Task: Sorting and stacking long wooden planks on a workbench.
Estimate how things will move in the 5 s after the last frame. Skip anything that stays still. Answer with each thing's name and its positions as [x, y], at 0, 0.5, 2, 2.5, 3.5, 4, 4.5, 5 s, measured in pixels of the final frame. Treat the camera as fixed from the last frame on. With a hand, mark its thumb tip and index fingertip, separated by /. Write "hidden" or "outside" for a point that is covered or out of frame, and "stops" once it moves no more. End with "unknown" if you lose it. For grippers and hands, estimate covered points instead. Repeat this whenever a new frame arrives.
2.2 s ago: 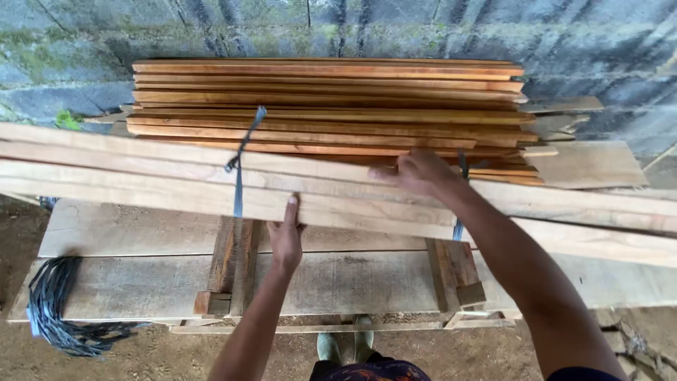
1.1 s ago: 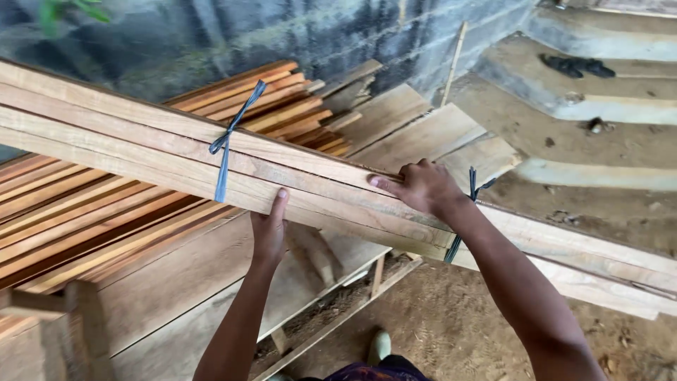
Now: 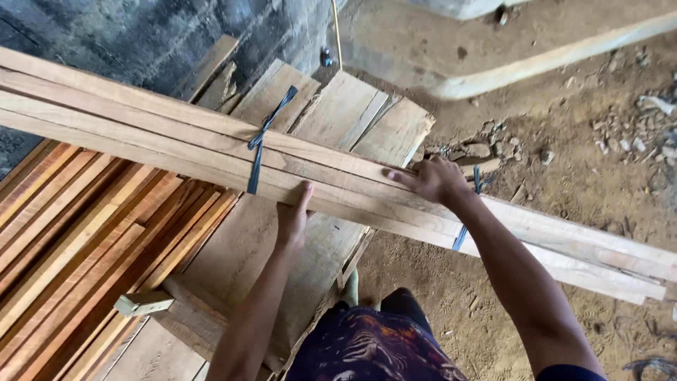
tied bundle of pale wooden planks: [358, 193] [363, 178] [374, 177] [376, 174] [379, 171] [385, 175] [387, 169] [387, 165]
left hand: [313, 184]/[303, 184] [325, 165]/[310, 174] [331, 168]/[312, 145] [332, 173]/[314, 143] [295, 133]/[281, 112] [301, 133]/[290, 111] [300, 132]/[288, 111] [306, 138]/[290, 117]
right hand: [391, 179]/[418, 192] [392, 168]/[416, 192] [404, 173]/[424, 196] [403, 168]/[423, 191] [314, 174]/[310, 128] [317, 167]/[309, 125] [326, 174]/[321, 128] [339, 176]/[332, 132]

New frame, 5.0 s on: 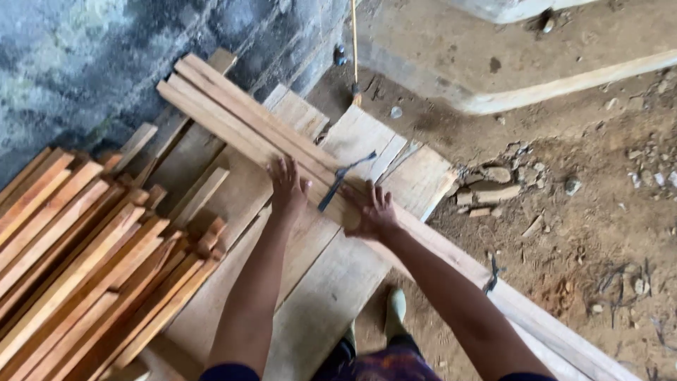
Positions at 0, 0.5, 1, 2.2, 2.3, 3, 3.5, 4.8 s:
tied bundle of pale wooden planks: [404, 231] [404, 233] [386, 239] stops
left hand: [311, 182]/[294, 159] [324, 211]/[321, 184] [316, 215]/[317, 194] [278, 345]/[258, 318] [282, 362]/[262, 334] outside outside outside
right hand: [348, 237]/[342, 187] [342, 231]/[343, 184] [342, 228]/[346, 191] [300, 376]/[309, 323] outside/[313, 337] outside outside outside

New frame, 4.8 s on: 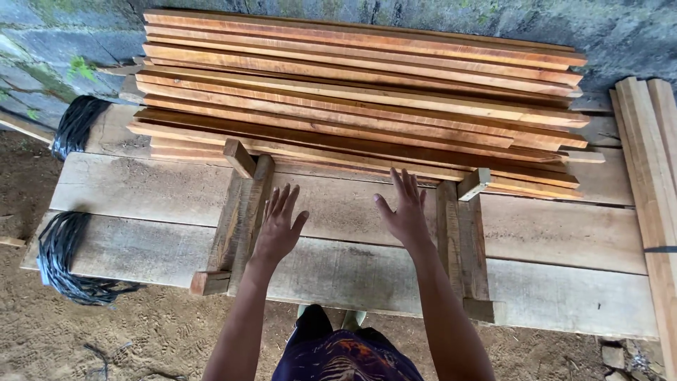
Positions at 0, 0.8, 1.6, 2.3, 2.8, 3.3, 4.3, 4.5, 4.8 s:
long orange-brown wooden plank: [365, 40] [365, 40] [365, 40] [365, 40] [365, 40] [361, 44] [343, 97] [345, 114] [344, 141]
left hand: [309, 213]/[300, 187] [307, 180]/[302, 152] [311, 126]/[306, 101] [308, 56]/[306, 32] [301, 43]/[298, 22] [304, 42]/[298, 24] [273, 102]/[268, 79] [273, 121]/[265, 100] [272, 146]/[265, 127]
right hand: [375, 198]/[391, 167] [373, 176]/[395, 151] [375, 126]/[394, 101] [402, 65]/[418, 38] [412, 56]/[419, 33] [415, 57]/[422, 38] [407, 112]/[414, 91] [405, 127]/[415, 108] [404, 152]/[414, 133]

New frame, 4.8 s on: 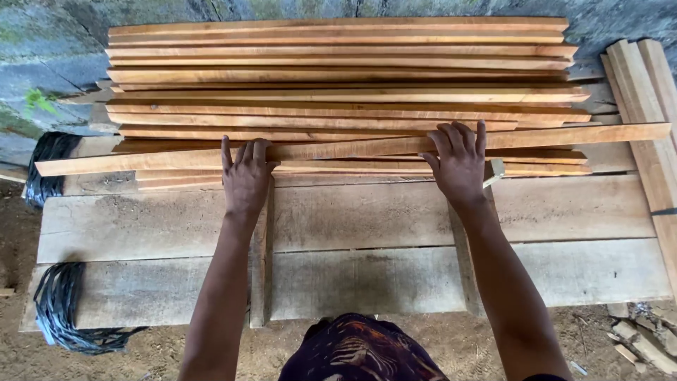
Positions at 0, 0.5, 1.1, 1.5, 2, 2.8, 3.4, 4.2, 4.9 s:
long orange-brown wooden plank: [351, 148] [346, 181] [344, 212] [346, 219] [350, 209] [355, 209] [354, 208] [346, 209] [355, 208]
left hand: [274, 165]/[265, 146] [280, 195]/[274, 178] [291, 215]/[289, 207] [309, 226]/[295, 213] [310, 217]/[302, 203] [325, 212]/[317, 206] [316, 211]/[304, 205] [312, 215]/[300, 202] [343, 211]/[334, 201]
right hand: [420, 153]/[430, 132] [424, 182]/[431, 166] [419, 209]/[419, 201] [407, 228]/[413, 211] [399, 215]/[404, 198] [380, 208]/[389, 205] [407, 211]/[413, 202] [398, 214]/[403, 198] [349, 208]/[357, 207]

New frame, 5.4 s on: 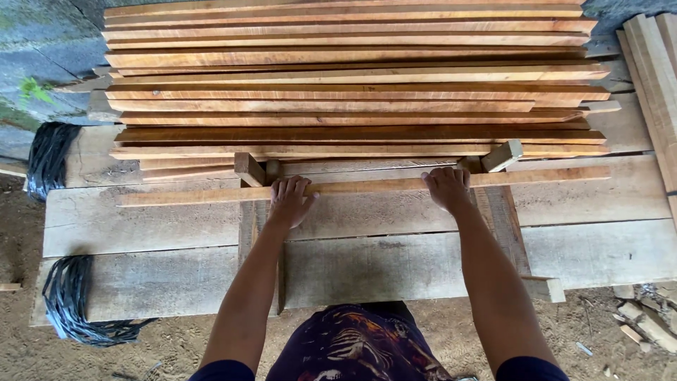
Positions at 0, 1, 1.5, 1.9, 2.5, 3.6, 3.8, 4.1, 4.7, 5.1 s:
long yellowish wooden plank: [358, 76] [358, 76] [358, 76] [355, 71] [359, 73] [362, 125] [363, 136] [368, 155] [370, 177] [366, 191]
left hand: [315, 194]/[308, 183] [306, 181]/[308, 185] [299, 117]/[300, 109] [287, 87]/[282, 73] [284, 87]/[274, 77] [278, 140]/[267, 127] [277, 150]/[270, 130] [276, 161]/[276, 150] [279, 187]/[282, 169] [299, 202]/[292, 186]
right hand: [423, 176]/[431, 179] [433, 173]/[436, 175] [433, 105]/[434, 100] [431, 86]/[437, 68] [437, 89]/[442, 71] [460, 129]/[472, 111] [461, 140]/[467, 114] [464, 154]/[466, 135] [457, 174]/[463, 158] [442, 190]/[446, 176]

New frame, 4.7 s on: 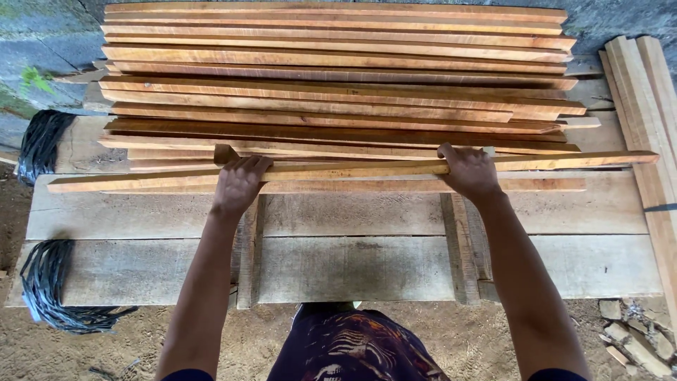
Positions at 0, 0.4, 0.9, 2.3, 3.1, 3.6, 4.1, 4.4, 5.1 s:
long yellowish wooden plank: [351, 169] [347, 183] [347, 186] [348, 189] [345, 190] [345, 189] [342, 185] stops
left hand: [265, 179]/[269, 162] [285, 194]/[278, 178] [287, 196]/[286, 181] [291, 197]/[282, 184] [337, 203]/[330, 185] [304, 203]/[286, 190] [303, 198]/[285, 186] [301, 186]/[282, 187] [311, 176]/[295, 195]
right hand: [440, 172]/[446, 156] [426, 188]/[430, 174] [418, 195]/[420, 181] [415, 199]/[423, 183] [366, 201]/[372, 186] [405, 205]/[415, 189] [405, 203]/[414, 192] [398, 201]/[413, 191] [396, 187]/[417, 195]

